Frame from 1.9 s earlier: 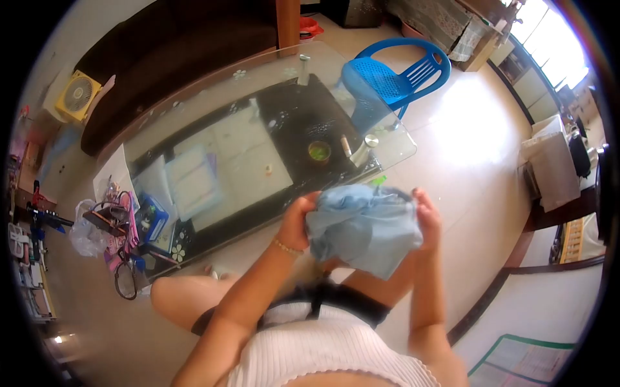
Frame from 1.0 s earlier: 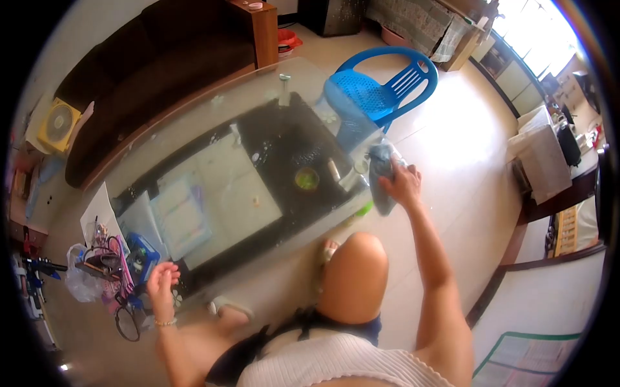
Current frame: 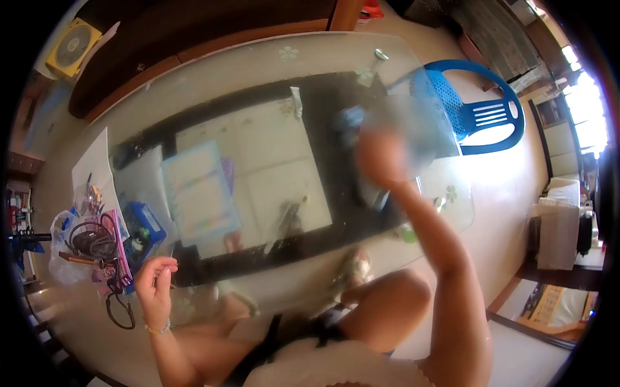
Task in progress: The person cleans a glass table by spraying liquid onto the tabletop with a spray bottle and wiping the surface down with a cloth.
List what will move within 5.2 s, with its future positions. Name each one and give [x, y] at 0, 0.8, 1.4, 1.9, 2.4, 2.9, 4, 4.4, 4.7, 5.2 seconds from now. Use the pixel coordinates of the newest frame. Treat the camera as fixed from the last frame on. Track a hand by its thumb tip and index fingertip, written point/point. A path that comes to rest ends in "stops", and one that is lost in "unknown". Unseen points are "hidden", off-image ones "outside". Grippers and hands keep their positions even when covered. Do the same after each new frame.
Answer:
light blue cloth: [366, 153] [376, 165] [354, 176] [338, 192] [324, 246] [317, 209] [362, 191] [304, 197] [302, 123] [307, 156]
left hand: [165, 267]/[169, 262] [164, 277]/[166, 271] [149, 289]/[149, 283] [181, 308]/[187, 297] [184, 310]/[191, 297] [182, 309]/[189, 296] [182, 311]/[191, 299] stops
right hand: [356, 154]/[351, 143] [362, 165]/[364, 149] [339, 168]/[335, 152] [319, 194]/[311, 182] [312, 245]/[301, 236] [303, 209]/[288, 192] [359, 180]/[351, 167] [290, 195]/[275, 184] [289, 117]/[283, 110] [294, 146]/[283, 134]

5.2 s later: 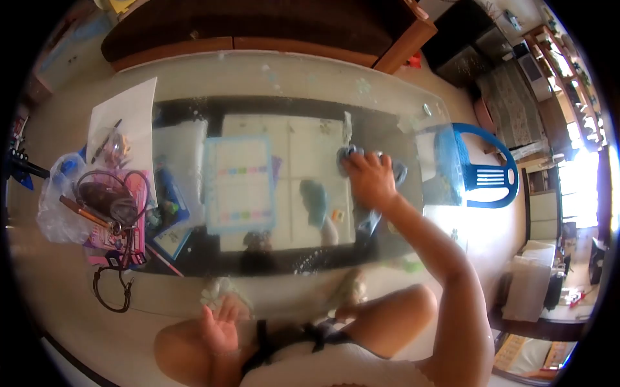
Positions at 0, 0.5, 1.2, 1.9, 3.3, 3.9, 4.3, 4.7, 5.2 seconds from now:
light blue cloth: [368, 180] [377, 160] [380, 118] [367, 186] [453, 198] [456, 250] [454, 159] [419, 110] [407, 134]
left hand: [201, 307]/[209, 296] [201, 306]/[208, 295] [195, 307]/[205, 297] [201, 308]/[209, 297] [193, 302]/[203, 292] [180, 301]/[199, 294] [189, 293]/[210, 288] [187, 295]/[207, 291] [184, 294]/[204, 293]
right hand: [359, 168]/[351, 155] [365, 154]/[360, 144] [370, 111]/[372, 105] [359, 189]/[350, 174] [443, 190]/[448, 180] [454, 241]/[469, 237] [453, 144]/[458, 144] [415, 95]/[421, 89] [404, 125]/[403, 115]

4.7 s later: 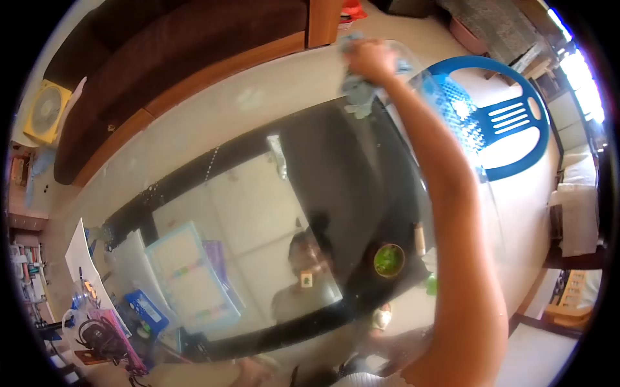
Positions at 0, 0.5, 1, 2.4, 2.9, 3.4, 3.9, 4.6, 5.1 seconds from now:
light blue cloth: [366, 75] [352, 133] [320, 276] [404, 182] [403, 259] [368, 317] [384, 289] [439, 254] [462, 265]
left hand: [193, 384]/[205, 379] [190, 383]/[203, 382] [189, 385]/[203, 385] [187, 383]/[201, 378] outside/[201, 384] outside/[200, 382] outside/[200, 382] [183, 381]/[199, 371] [179, 377]/[189, 367]
right hand: [347, 58]/[354, 45] [338, 123]/[333, 106] [302, 295]/[275, 287] [395, 168]/[386, 152] [389, 254]/[374, 236] [352, 313]/[330, 309] [368, 279]/[351, 266] [437, 256]/[425, 244] [461, 261]/[458, 247]

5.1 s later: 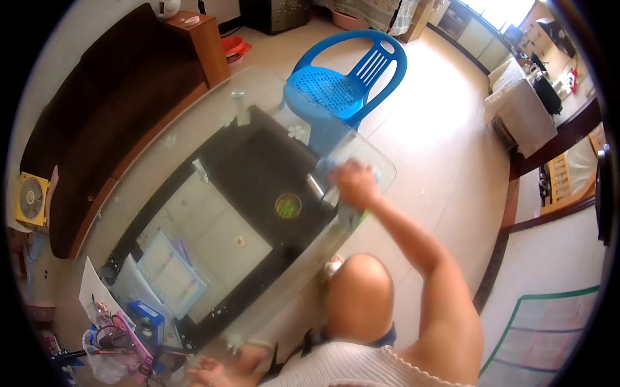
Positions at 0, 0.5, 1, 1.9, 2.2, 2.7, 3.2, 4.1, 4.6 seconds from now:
light blue cloth: [349, 186] [367, 171] [213, 276] [208, 300] [266, 145] [122, 186] [130, 267] [106, 218] [165, 150]
left hand: [184, 369]/[190, 356] [185, 369]/[191, 356] [188, 369]/[198, 354] [189, 369]/[200, 360] outside outside outside outside outside
right hand: [346, 183]/[335, 174] [364, 175]/[357, 165] [209, 286]/[190, 275] [207, 309]/[191, 308] [257, 138]/[258, 126] [113, 190]/[113, 184] [130, 268]/[120, 273] [99, 222]/[94, 219] [153, 149]/[157, 140]

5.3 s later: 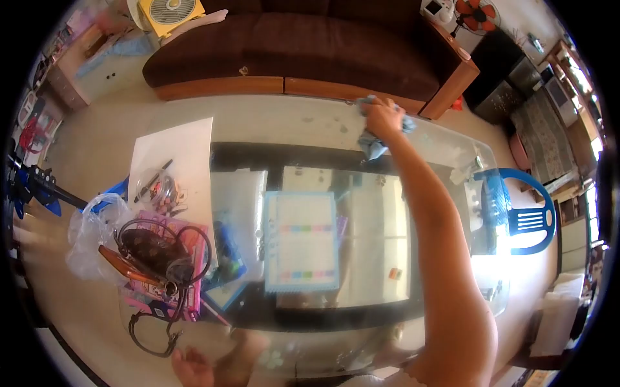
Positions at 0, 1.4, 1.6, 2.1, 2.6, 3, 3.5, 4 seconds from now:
light blue cloth: [382, 127] [419, 143] [291, 181] [387, 190] [330, 143] [294, 233] [285, 236] [297, 275]
right hand: [372, 117]/[365, 109] [410, 142]/[406, 128] [277, 190]/[272, 178] [373, 193]/[360, 174] [315, 143]/[304, 129] [277, 238]/[256, 233] [275, 242]/[250, 242] [286, 282]/[266, 263]

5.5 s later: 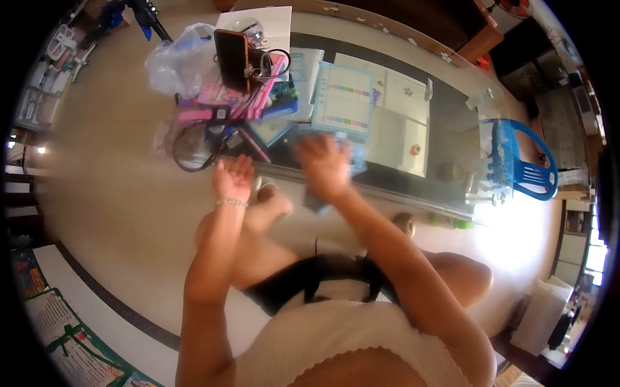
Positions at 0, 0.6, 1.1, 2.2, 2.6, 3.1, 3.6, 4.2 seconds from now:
light blue cloth: [329, 166] [456, 212] [392, 200] [264, 170] [320, 168] [214, 167] [437, 202] [454, 198]
left hand: [215, 163]/[233, 157] [214, 161]/[231, 159] [218, 162]/[233, 161] [205, 155]/[216, 159] [184, 165]/[192, 163] [168, 164]/[172, 162] [185, 140]/[168, 138] [402, 201]/[416, 179]
right hand: [310, 167]/[299, 144] [466, 213]/[469, 199] [405, 198]/[396, 190] [264, 159]/[253, 162] [304, 163]/[299, 157] [240, 157]/[229, 158] [439, 179]/[432, 167] [468, 190]/[463, 177]

